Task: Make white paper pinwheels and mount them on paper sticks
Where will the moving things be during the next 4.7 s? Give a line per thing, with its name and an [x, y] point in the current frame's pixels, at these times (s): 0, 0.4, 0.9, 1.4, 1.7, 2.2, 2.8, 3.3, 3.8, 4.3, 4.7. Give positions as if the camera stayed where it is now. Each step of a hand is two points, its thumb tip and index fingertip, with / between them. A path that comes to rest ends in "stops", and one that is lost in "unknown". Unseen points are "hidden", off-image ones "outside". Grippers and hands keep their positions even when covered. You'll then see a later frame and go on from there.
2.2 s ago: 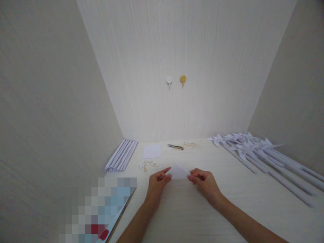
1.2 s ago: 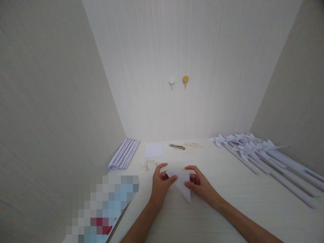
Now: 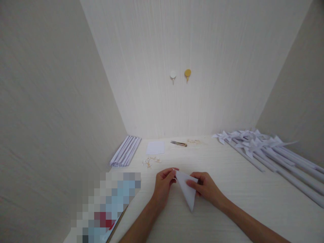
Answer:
white paper square: [187, 188] [187, 188] [185, 188] [185, 190] [187, 201] [193, 194] [181, 177] [171, 177] stops
left hand: [176, 171]/[178, 171] [174, 169]/[178, 171] [174, 168]/[177, 172] [180, 172]/[181, 181] [187, 180]/[185, 188] [191, 182]/[191, 193] [173, 169]/[171, 172] [164, 164]/[167, 164] stops
right hand: [185, 182]/[190, 187] [185, 183]/[190, 188] [185, 181]/[190, 188] [183, 186]/[189, 189] [186, 179]/[192, 188] [193, 169]/[198, 179] [191, 169]/[194, 175] [185, 184]/[189, 187] [186, 186]/[191, 189] stops

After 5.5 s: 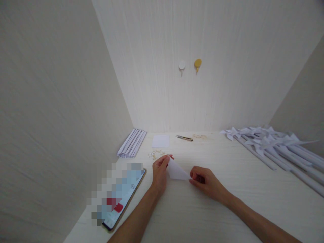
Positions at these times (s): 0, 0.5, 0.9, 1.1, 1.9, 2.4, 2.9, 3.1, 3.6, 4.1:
white paper square: [176, 171] [176, 171] [176, 171] [176, 171] [187, 169] [191, 170] [192, 169] [193, 170] [193, 172] [197, 175]
left hand: [170, 156]/[172, 156] [169, 157]/[171, 158] [164, 154]/[171, 155] [170, 156]/[174, 156] [173, 160]/[176, 157] [178, 162]/[184, 161] [181, 162]/[185, 162] [180, 162]/[184, 162] [180, 163]/[185, 165] [188, 172]/[191, 178]
right hand: [191, 181]/[197, 183] [190, 180]/[197, 183] [190, 179]/[197, 182] [191, 179]/[197, 182] [199, 161]/[193, 160] [203, 158]/[194, 160] [203, 157]/[196, 160] [203, 157]/[196, 161] [204, 159]/[197, 163] [202, 159]/[201, 168]

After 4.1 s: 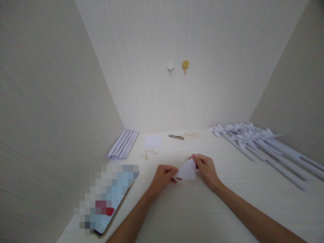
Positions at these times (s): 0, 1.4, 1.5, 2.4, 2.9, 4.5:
white paper square: [187, 171] [181, 192] [182, 196] [177, 181] [175, 177] [164, 172]
left hand: [179, 169]/[182, 174] [183, 181]/[174, 189] [185, 185]/[176, 191] [166, 173]/[164, 177] [165, 166]/[161, 169] [158, 156]/[161, 161]
right hand: [192, 155]/[191, 164] [181, 176]/[185, 184] [180, 181]/[185, 189] [185, 175]/[187, 180] [184, 172]/[193, 181] unknown

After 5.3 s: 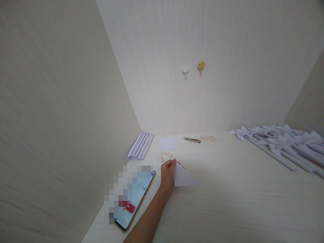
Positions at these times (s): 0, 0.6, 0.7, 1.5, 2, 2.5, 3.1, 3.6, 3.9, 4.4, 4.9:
white paper square: [182, 177] [185, 180] [187, 182] [195, 192] [195, 191] [185, 177] [194, 189] [199, 178] [196, 177] [194, 170] [197, 170]
left hand: [177, 159]/[179, 165] [180, 160]/[182, 167] [182, 162]/[184, 169] [194, 170]/[189, 176] [187, 163]/[191, 175] [179, 161]/[177, 171] [188, 165]/[185, 178] [198, 171]/[195, 183] [191, 167]/[190, 181] [193, 168]/[197, 177] [197, 172]/[201, 177]

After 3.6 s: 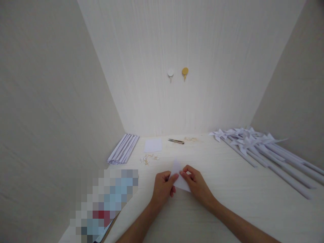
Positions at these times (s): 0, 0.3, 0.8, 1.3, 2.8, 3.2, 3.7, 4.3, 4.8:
white paper square: [180, 179] [178, 178] [176, 172] [178, 171] [181, 177] [178, 179] [180, 176] [159, 166] [171, 187]
left hand: [179, 173]/[176, 184] [173, 169]/[172, 183] [175, 169]/[178, 178] [178, 174]/[182, 178] [181, 179]/[181, 177] [176, 173]/[176, 175] [157, 161]/[160, 164] [152, 161]/[154, 160] [169, 169]/[164, 175]
right hand: [180, 172]/[184, 178] [178, 174]/[184, 180] [180, 174]/[181, 171] [182, 172]/[182, 173] [183, 171]/[182, 173] [178, 178]/[180, 170] [181, 174]/[182, 166] [184, 172]/[186, 163] [182, 181]/[179, 166]

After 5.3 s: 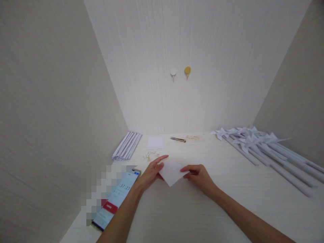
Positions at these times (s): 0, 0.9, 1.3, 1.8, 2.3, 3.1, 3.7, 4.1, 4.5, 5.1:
white paper square: [172, 172] [176, 164] [176, 163] [175, 165] [176, 170] [181, 175] [181, 178] [185, 186] stops
left hand: [165, 164]/[168, 158] [171, 170]/[173, 165] [166, 163]/[168, 166] [175, 165]/[176, 164] [180, 171]/[180, 166] [178, 164]/[183, 173] [182, 169]/[182, 177] [187, 176]/[188, 184] [186, 177]/[186, 185] [187, 178]/[185, 187]
right hand: [182, 176]/[180, 173] [185, 165]/[182, 169] [183, 169]/[182, 172] [180, 176]/[184, 181] [181, 171]/[184, 169] [182, 171]/[186, 174] [183, 171]/[183, 171] [187, 169]/[182, 167] [186, 169]/[183, 168] [187, 168]/[186, 172]

